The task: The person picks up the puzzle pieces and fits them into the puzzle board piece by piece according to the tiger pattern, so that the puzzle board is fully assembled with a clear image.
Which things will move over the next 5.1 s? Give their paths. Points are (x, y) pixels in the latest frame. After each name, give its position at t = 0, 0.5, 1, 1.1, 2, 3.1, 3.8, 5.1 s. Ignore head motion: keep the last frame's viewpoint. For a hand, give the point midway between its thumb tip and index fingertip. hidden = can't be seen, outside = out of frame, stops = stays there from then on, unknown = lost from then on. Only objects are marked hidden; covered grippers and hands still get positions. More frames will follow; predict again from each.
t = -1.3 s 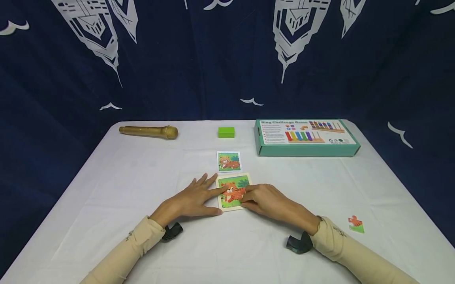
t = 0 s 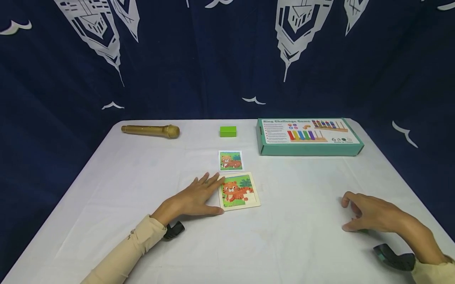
orange and green corner puzzle piece: hidden (354, 217) (346, 213) (346, 213) (285, 194) (250, 196) (250, 196) (248, 200)
right hand: (348, 217) (350, 218) (350, 215) (353, 216) (292, 191) (256, 192) (253, 195) (254, 201)

